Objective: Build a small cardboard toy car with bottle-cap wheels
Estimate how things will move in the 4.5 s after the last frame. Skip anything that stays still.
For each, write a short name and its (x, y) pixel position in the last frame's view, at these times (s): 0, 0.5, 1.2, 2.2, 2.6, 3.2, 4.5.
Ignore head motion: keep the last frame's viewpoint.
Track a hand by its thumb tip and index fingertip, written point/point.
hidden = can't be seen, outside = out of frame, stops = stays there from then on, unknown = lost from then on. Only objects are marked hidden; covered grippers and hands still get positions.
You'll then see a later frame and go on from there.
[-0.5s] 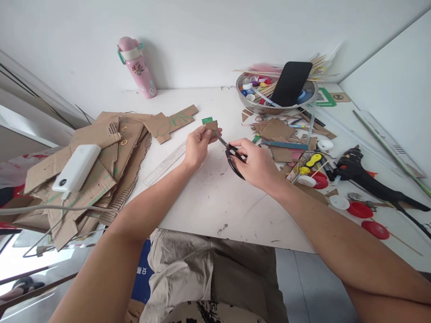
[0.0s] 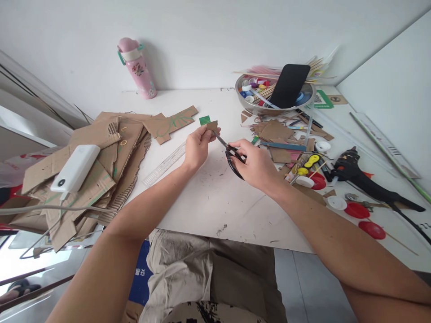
small printed cardboard strip: (210, 125) (208, 123) (209, 123) (202, 119) (205, 119) (209, 124) (206, 121)
yellow and black screwdriver: (308, 165) (308, 165) (308, 165) (308, 165) (308, 165) hidden (231, 145)
left hand: (210, 130)/(217, 127) (209, 131)/(216, 130) (210, 128)/(217, 128) (205, 121)/(207, 123) (206, 121)/(211, 122) (207, 127)/(213, 125) (207, 127)/(215, 124)
right hand: (225, 157)/(222, 151) (214, 154)/(219, 155) (221, 157)/(222, 149) (239, 158)/(231, 154) (301, 154)/(285, 159) unknown

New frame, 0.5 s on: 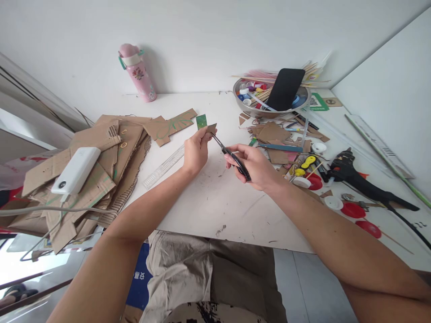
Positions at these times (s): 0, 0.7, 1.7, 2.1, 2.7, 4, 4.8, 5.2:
small printed cardboard strip: (207, 126) (208, 125) (201, 122) (203, 122) (207, 127) (204, 123) (218, 130) (221, 132)
yellow and black screwdriver: (306, 166) (306, 166) (306, 166) (306, 166) hidden (229, 146) (229, 148) (228, 151)
left hand: (207, 133)/(214, 132) (209, 130)/(216, 130) (203, 123)/(206, 125) (204, 124)/(210, 124) (206, 129)/(212, 127) (206, 129)/(214, 127) (220, 139)/(230, 132) (221, 144)/(234, 137)
right hand: (213, 156)/(217, 156) (219, 159)/(221, 151) (237, 159)/(230, 156) (297, 155)/(282, 161) unknown

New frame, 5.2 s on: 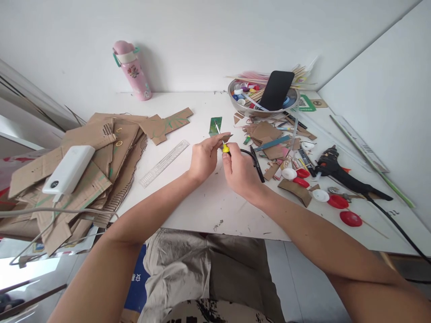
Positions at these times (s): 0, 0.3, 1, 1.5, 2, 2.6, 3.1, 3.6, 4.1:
small printed cardboard strip: (218, 131) (217, 132) (216, 129) (204, 125) (220, 147) (226, 140) (201, 129) (206, 129) (207, 133)
yellow and black screwdriver: (226, 148) (225, 149) (225, 144) (219, 158) (242, 144) (242, 145) (227, 150) (224, 152) (224, 154)
left hand: (217, 142)/(230, 136) (217, 140)/(228, 137) (217, 137)/(230, 135) (204, 130)/(213, 129) (215, 130)/(211, 137) (236, 151)/(235, 154) (201, 123)/(208, 125) (206, 125)/(212, 126) (210, 132)/(217, 130)
right hand: (219, 154)/(214, 151) (217, 155)/(212, 150) (218, 150)/(215, 146) (210, 163)/(209, 162) (215, 148)/(223, 145) (223, 146)/(229, 149) (221, 155)/(216, 150) (218, 156)/(213, 152) (216, 154)/(215, 154)

